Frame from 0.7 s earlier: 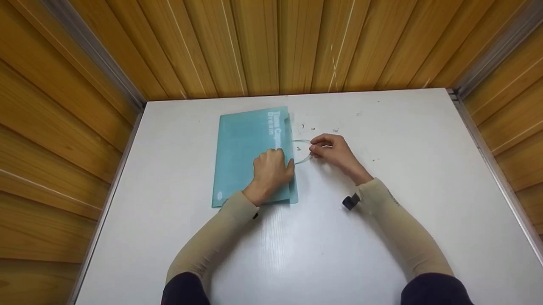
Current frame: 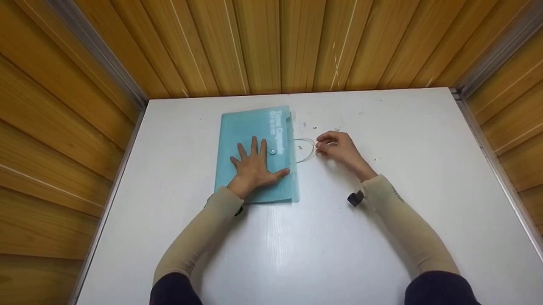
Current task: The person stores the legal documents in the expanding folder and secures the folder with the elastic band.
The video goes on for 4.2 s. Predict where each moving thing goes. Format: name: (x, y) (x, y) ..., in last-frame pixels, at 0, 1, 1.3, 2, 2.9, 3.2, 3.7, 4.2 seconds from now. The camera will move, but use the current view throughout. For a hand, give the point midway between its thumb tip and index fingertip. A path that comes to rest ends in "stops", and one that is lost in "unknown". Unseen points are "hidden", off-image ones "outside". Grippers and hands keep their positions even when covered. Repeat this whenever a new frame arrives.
thin elastic cord loop: (306, 150) (304, 149) (303, 149) (292, 148) (280, 151) (277, 152) (273, 151) (273, 151)
right hand: (322, 146) (315, 150) (310, 148) (295, 146) (282, 154) (280, 154) stops

